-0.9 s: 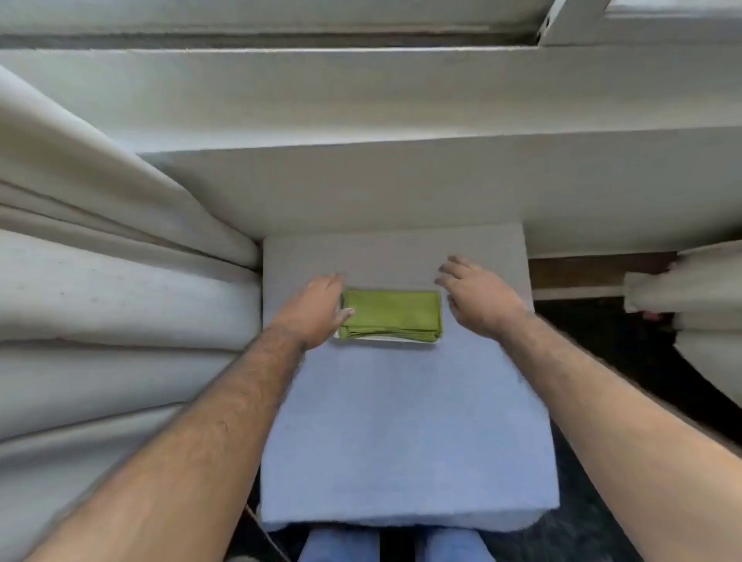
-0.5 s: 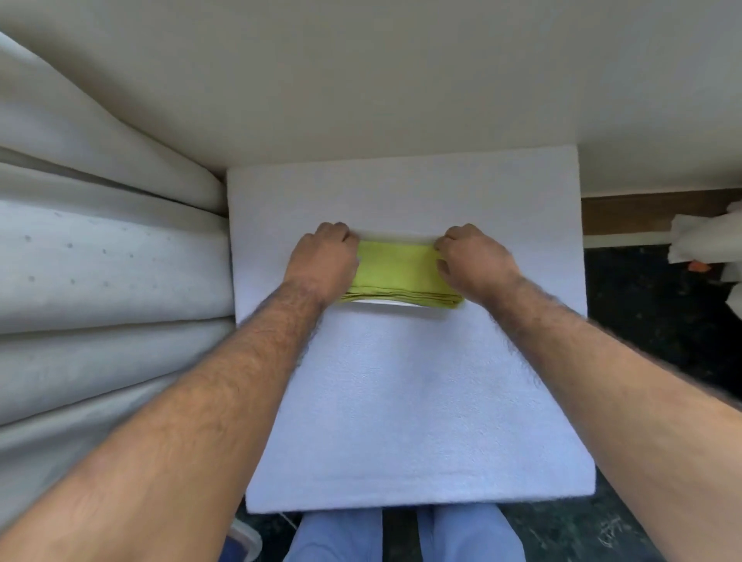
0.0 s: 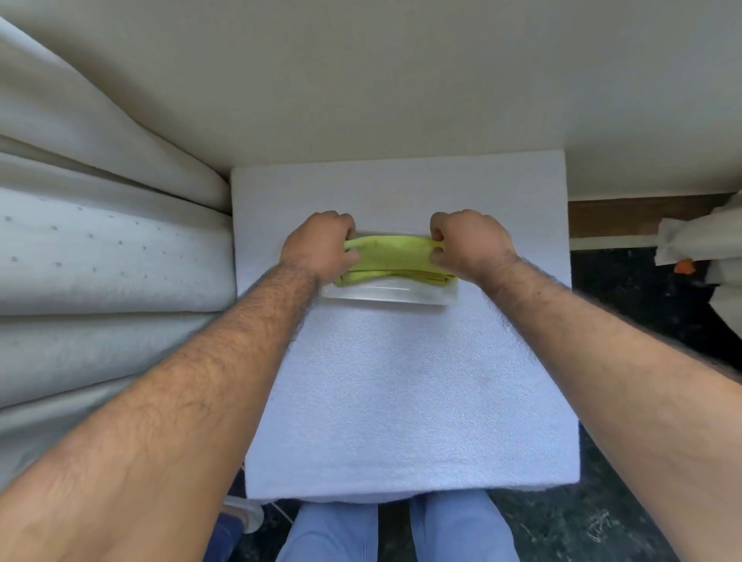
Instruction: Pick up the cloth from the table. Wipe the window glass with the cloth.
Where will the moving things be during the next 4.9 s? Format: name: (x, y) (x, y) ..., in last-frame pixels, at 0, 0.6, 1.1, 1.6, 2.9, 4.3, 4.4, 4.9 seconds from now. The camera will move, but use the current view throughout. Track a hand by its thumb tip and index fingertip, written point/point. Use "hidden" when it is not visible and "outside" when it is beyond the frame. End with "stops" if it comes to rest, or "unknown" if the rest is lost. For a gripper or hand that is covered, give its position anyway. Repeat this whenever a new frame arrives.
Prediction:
folded green cloth: (394, 258) (433, 53) hidden hidden hidden hidden hidden hidden
left hand: (352, 250)/(348, 240) (267, 51)/(283, 29) unknown
right hand: (445, 252)/(441, 244) (624, 24)/(582, 35) unknown

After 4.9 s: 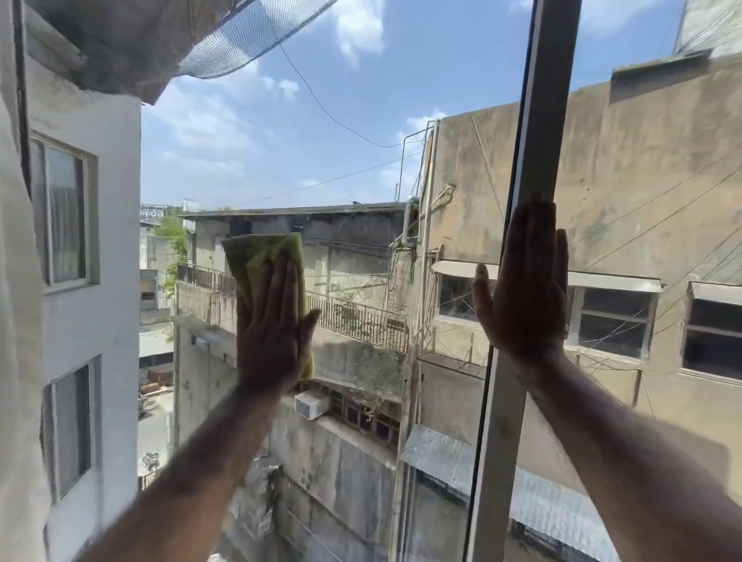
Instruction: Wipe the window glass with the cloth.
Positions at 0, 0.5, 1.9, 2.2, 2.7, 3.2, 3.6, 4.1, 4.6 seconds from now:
folded green cloth: (270, 304) (359, 254) (262, 235) (408, 281) (383, 249) (311, 212) (359, 254) (360, 258) (388, 334)
left hand: (313, 306)/(286, 264) (392, 285)/(381, 232) (298, 220)/(260, 187) (438, 306)/(442, 261) (427, 268)/(411, 219) (358, 210)/(317, 173) (376, 228)/(382, 202) (344, 193)/(355, 174) (343, 284)/(353, 265)
right hand: (488, 264)/(535, 209) (488, 264)/(535, 208) (490, 265)/(538, 209) (494, 266)/(537, 208) (495, 264)/(539, 209) (493, 262)/(537, 209) (493, 263)/(537, 208) (478, 267)/(532, 211) (387, 387)/(404, 366)

